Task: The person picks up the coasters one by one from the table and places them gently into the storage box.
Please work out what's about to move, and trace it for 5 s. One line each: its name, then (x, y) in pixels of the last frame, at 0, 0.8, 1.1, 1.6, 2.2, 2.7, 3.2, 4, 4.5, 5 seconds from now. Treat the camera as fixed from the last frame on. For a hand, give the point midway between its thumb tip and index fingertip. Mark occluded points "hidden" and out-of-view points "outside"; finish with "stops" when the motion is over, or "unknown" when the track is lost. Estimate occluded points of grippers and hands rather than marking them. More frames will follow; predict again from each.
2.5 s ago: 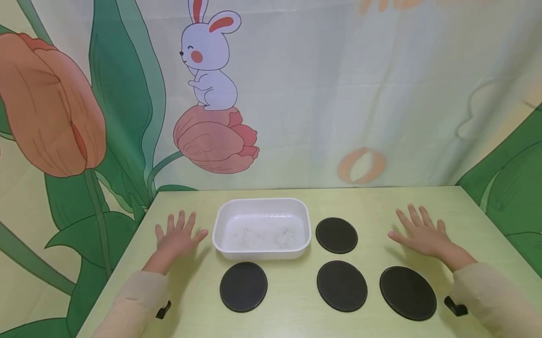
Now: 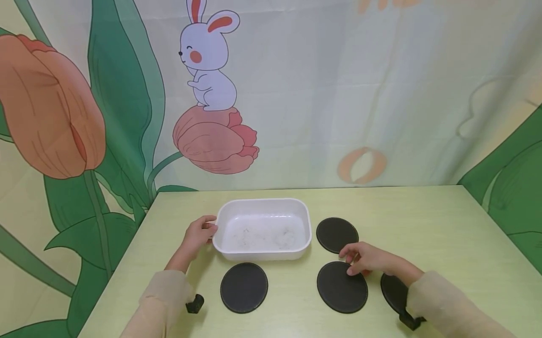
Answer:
round black coaster: (342, 286) (342, 287) (343, 288) (343, 289) (329, 273) (305, 246) (281, 230) (260, 227) (259, 230) (257, 232)
right hand: (338, 258) (339, 261) (340, 261) (341, 257) (333, 245) (315, 226) (295, 216) (277, 216) (272, 218) (276, 222)

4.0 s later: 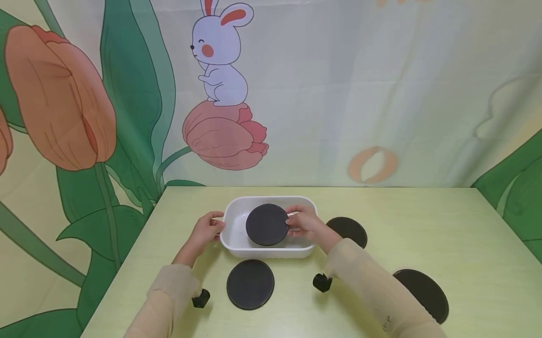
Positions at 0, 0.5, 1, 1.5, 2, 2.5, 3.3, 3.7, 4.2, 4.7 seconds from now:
right hand: (284, 214) (279, 216) (283, 220) (280, 220) (280, 223) (303, 219) (338, 211) (343, 211) (345, 214) (344, 220)

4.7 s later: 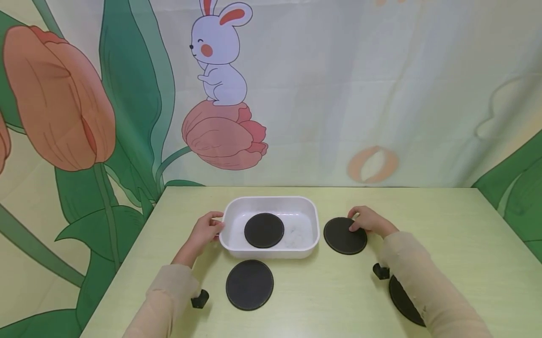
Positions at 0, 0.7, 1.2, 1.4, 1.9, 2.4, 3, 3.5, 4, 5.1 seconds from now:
round black coaster: (346, 236) (345, 237) (348, 236) (348, 237) (346, 236) (332, 236) (301, 227) (281, 223) (269, 225) (264, 229)
right hand: (344, 220) (345, 222) (349, 218) (352, 217) (350, 216) (335, 214) (310, 208) (294, 208) (284, 210) (282, 217)

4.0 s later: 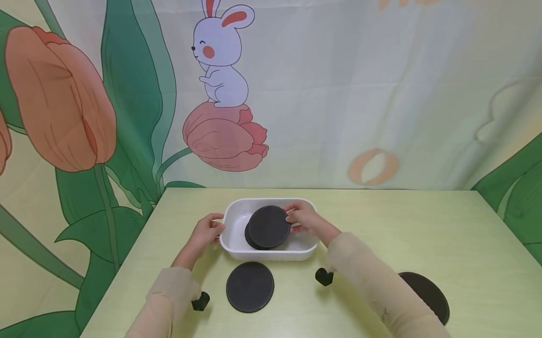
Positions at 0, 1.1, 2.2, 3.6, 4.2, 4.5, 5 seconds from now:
right hand: (284, 212) (282, 219) (285, 217) (274, 253) (268, 266) (267, 269) (271, 275)

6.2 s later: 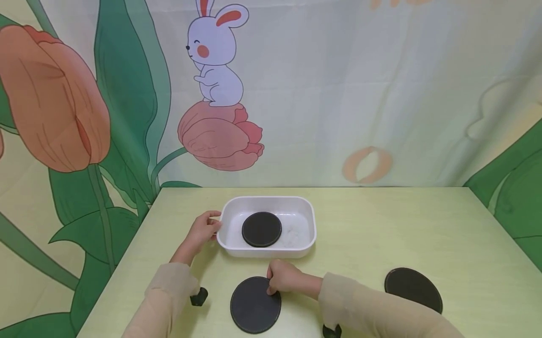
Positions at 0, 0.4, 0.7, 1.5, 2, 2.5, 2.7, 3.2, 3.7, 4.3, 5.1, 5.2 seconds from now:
round black coaster: (256, 304) (259, 308) (261, 307) (256, 279) (254, 239) (259, 221) (261, 221) (262, 227) stops
right hand: (270, 279) (272, 279) (273, 275) (271, 249) (273, 221) (277, 211) (278, 212) (277, 216) (280, 219) (286, 216) (307, 223) (310, 224)

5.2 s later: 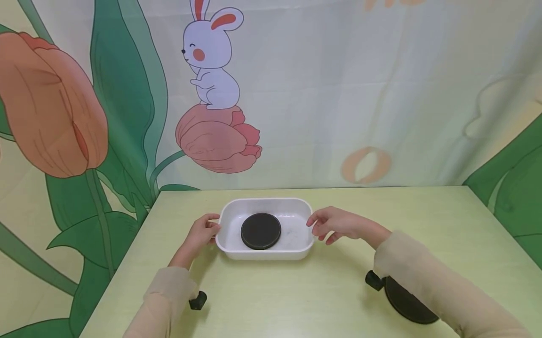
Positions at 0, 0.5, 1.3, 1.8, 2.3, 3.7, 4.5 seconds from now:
round black coaster: (409, 302) (409, 302) (409, 302) (409, 302) (414, 295) (413, 294) (359, 256)
right hand: (309, 225) (336, 232) (364, 248) (381, 258) (390, 264) (399, 259) (360, 231)

